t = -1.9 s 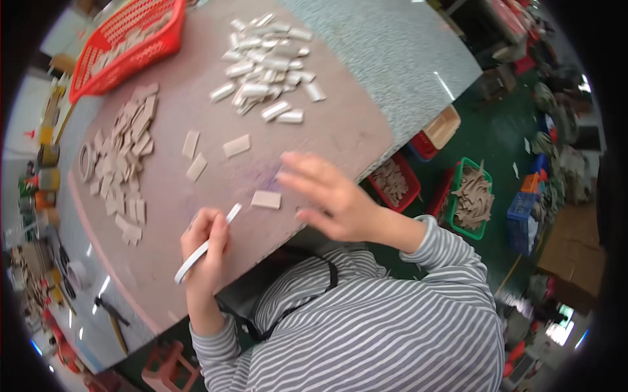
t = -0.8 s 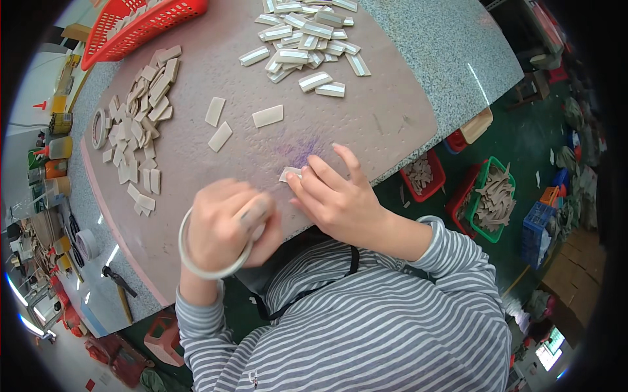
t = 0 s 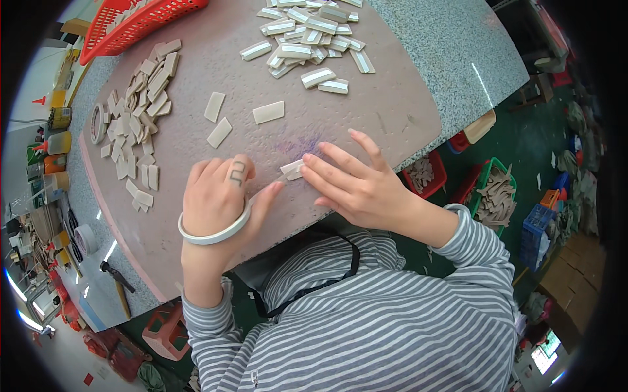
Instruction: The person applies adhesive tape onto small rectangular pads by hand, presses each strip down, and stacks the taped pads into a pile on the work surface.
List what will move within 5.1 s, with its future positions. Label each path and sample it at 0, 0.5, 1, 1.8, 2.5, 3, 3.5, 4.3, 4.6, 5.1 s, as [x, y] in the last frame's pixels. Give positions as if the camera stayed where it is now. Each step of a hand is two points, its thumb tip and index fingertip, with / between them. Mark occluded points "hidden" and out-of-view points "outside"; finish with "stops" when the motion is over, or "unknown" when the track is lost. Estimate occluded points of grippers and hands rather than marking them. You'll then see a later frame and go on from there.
white tape roll: [214, 221] [236, 211] [222, 237] [189, 266] [215, 244] [206, 193] [173, 268] [200, 201] [203, 248] [238, 245]
beige rectangular pad: [294, 170] [334, 41] hidden hidden hidden hidden hidden hidden hidden hidden
beige rectangular pad: [269, 112] [280, 134] [287, 186] [280, 179] [276, 173] [276, 75] stops
beige rectangular pad: [219, 132] [219, 132] [219, 132] [219, 132] [219, 132] [246, 147] [242, 151] [249, 160] [252, 161] hidden
beige rectangular pad: [214, 107] [214, 107] [214, 107] [214, 107] [214, 107] [214, 107] [214, 107] [214, 107] [214, 107] [292, 200]
left hand: [268, 177]/[252, 176] [279, 182]/[275, 164] [270, 201]/[266, 208] [221, 211]/[216, 223] [262, 200]/[244, 204] [239, 144]/[236, 155] [193, 200]/[187, 218] [240, 167]/[227, 171] [254, 214]/[244, 220] [288, 239]/[287, 222]
right hand: [318, 200]/[307, 169] [306, 47]/[317, 45] [293, 161]/[269, 126] [288, 188]/[276, 182] [289, 203]/[280, 176] [271, 158]/[256, 138] [264, 155]/[247, 145] [281, 192]/[268, 159] [265, 180]/[258, 158] [199, 66]/[180, 63]

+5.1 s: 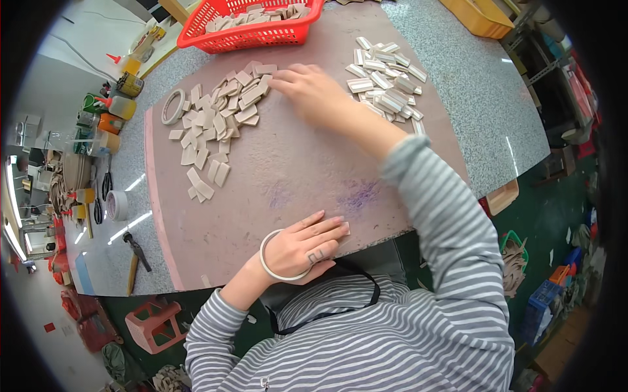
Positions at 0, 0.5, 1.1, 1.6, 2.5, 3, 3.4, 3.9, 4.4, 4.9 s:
white tape roll: [286, 255] [259, 184] [263, 189] [270, 187] [244, 220] [278, 256] [244, 273] [295, 266] [254, 269] [291, 239]
left hand: [329, 261]/[335, 245] [294, 163]/[283, 151] [295, 154]/[283, 143] [309, 152]/[289, 134] [294, 194]/[286, 191] [326, 235]/[313, 235] [289, 234]/[279, 243] [341, 236]/[332, 240] [290, 232]/[287, 243] [333, 210]/[321, 210]
right hand: [292, 96]/[276, 87] [308, 146]/[309, 129] [328, 190]/[335, 192] [338, 194]/[344, 193] [366, 199]/[383, 198] [347, 258]/[344, 233] [345, 239]/[342, 233] [362, 257]/[357, 239] [354, 246]/[343, 236] [353, 233]/[350, 208]

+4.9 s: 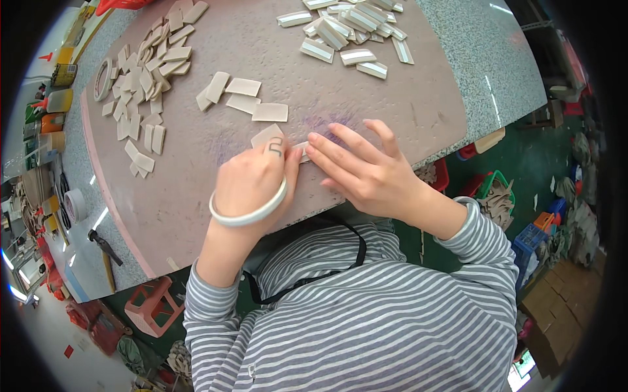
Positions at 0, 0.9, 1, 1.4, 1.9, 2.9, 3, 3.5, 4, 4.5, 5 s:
white tape roll: [248, 203] [241, 202] [244, 204] [189, 249] [211, 197] [228, 224] [209, 226] [247, 241] [188, 246] [232, 238] [197, 250]
beige rectangular pad: [302, 152] [306, 159] [305, 160] [297, 160] [291, 50] stops
beige rectangular pad: [267, 136] [267, 136] [267, 136] [267, 136] [270, 139] [284, 167] [284, 166] [361, 57] hidden hidden hidden
beige rectangular pad: [270, 112] [270, 112] [270, 112] [270, 112] [270, 112] [270, 112] [270, 112] [290, 163] [304, 182] [298, 181] [300, 192]
beige rectangular pad: [242, 103] [242, 103] [242, 103] [242, 103] [242, 103] [242, 103] [242, 103] [242, 103] [284, 151] stops
left hand: [295, 158]/[279, 160] [295, 160]/[285, 163] [299, 163]/[286, 166] [232, 180]/[228, 191] [251, 147]/[239, 152] [274, 174]/[260, 176] [265, 183]/[247, 184] [291, 210]/[283, 200] [225, 196]/[224, 201] [285, 190]/[270, 190] [239, 200]/[230, 211]
right hand: [325, 182]/[317, 152] [330, 184]/[322, 154] [324, 199]/[314, 164] [319, 167]/[311, 148] [297, 164]/[288, 142] [314, 192]/[299, 166] [314, 192]/[291, 169] [351, 57]/[355, 46] [306, 156]/[284, 148] [323, 208]/[313, 177] [315, 199]/[306, 188]

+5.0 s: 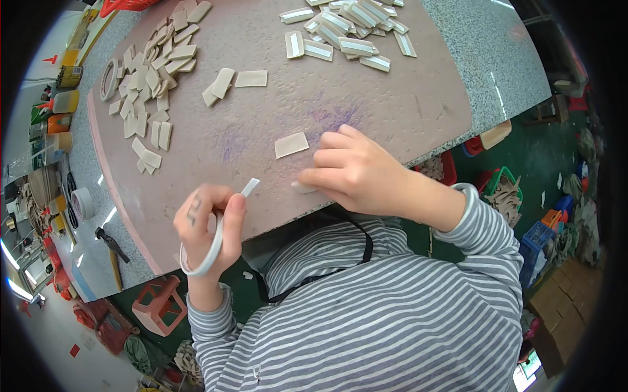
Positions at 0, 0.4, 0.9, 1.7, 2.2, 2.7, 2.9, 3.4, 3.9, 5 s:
white tape roll: [201, 245] [260, 226] [206, 241] [214, 257] [235, 192] [222, 220] [230, 187] [197, 257] [241, 228] [227, 228]
beige rectangular pad: [304, 186] [308, 177] [299, 175] [324, 60] stops
beige rectangular pad: [251, 78] [251, 78] [251, 78] [251, 78] [251, 78] [251, 78] [251, 78] [251, 78] [285, 170] [293, 166]
beige rectangular pad: [222, 82] [222, 82] [222, 82] [222, 82] [222, 82] [222, 82] [222, 82] [253, 104] [270, 133] [270, 133]
left hand: [243, 195]/[234, 206] [308, 181]/[296, 184] [249, 186]/[237, 194] [267, 194]/[256, 207] [284, 143]/[277, 154] [276, 168]/[272, 161] [273, 151]/[268, 131] [223, 201]/[212, 201] [285, 178]/[271, 184] [276, 172]/[262, 172]
right hand: [320, 192]/[310, 181] [333, 209]/[322, 182] [325, 178]/[301, 167] [300, 162]/[296, 148] [323, 159]/[312, 137] [306, 157]/[297, 138] [324, 95]/[319, 80] [281, 101]/[272, 99] [320, 200]/[302, 166] [329, 185]/[310, 158]

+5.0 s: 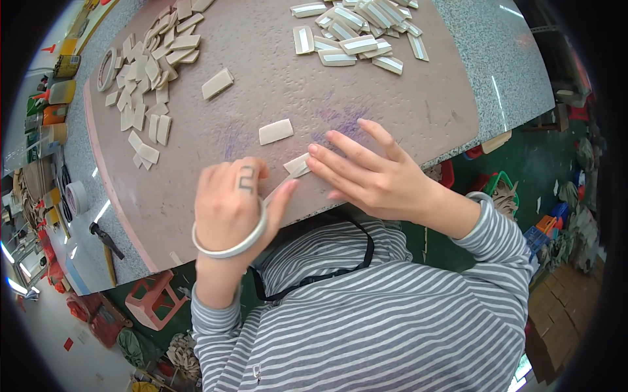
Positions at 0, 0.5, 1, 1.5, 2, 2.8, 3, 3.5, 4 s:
white tape roll: [229, 229] [212, 175] [204, 190] [174, 224] [226, 192] [197, 158] [198, 159] [214, 164] [258, 203]
beige rectangular pad: [298, 166] [344, 25] [309, 30] stops
beige rectangular pad: [276, 131] [276, 131] [272, 131] [275, 156] [283, 144] hidden hidden hidden hidden
beige rectangular pad: [217, 83] [217, 83] [217, 83] [217, 83] [217, 83] [239, 104] [248, 112] [314, 170] [334, 170]
left hand: [282, 173]/[267, 172] [266, 134]/[258, 144] [261, 151]/[244, 138] [207, 170]/[196, 174] [280, 149]/[270, 149] [243, 116]/[223, 103] [253, 127]/[226, 105] [267, 127]/[250, 105] [317, 176]/[311, 188]
right hand: [334, 187]/[316, 158] [344, 45]/[346, 32] [298, 161]/[273, 130] [286, 157]/[287, 150] [313, 172]/[298, 144] [266, 97]/[263, 83] [260, 117]/[264, 115] [308, 163]/[326, 171] [366, 187]/[392, 192]

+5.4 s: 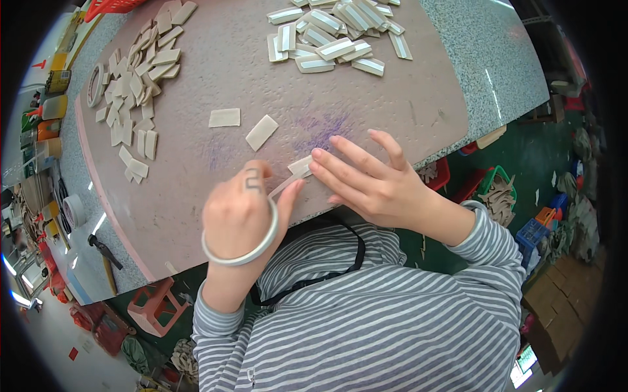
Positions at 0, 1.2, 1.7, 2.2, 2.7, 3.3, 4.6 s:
white tape roll: [239, 234] [197, 271] [220, 204] [214, 245] [275, 242] [201, 169] [231, 211]
beige rectangular pad: [261, 132] [258, 139] [279, 151] [270, 153] hidden hidden hidden
beige rectangular pad: [225, 118] [225, 118] [225, 118] [225, 118] [301, 168] [295, 175] [297, 173]
beige rectangular pad: hidden hidden hidden hidden hidden [256, 124] [283, 140]
left hand: [286, 180]/[269, 180] [240, 196]/[231, 212] [266, 150]/[261, 160] [271, 203]/[248, 209] [320, 215]/[305, 200] [245, 120]/[224, 110] [287, 174]/[277, 179]
right hand: [331, 196]/[318, 163] [280, 135]/[273, 130] [314, 150]/[305, 123] [289, 173]/[271, 151] [190, 65]/[189, 51] [248, 133]/[245, 126] [328, 203]/[319, 179]

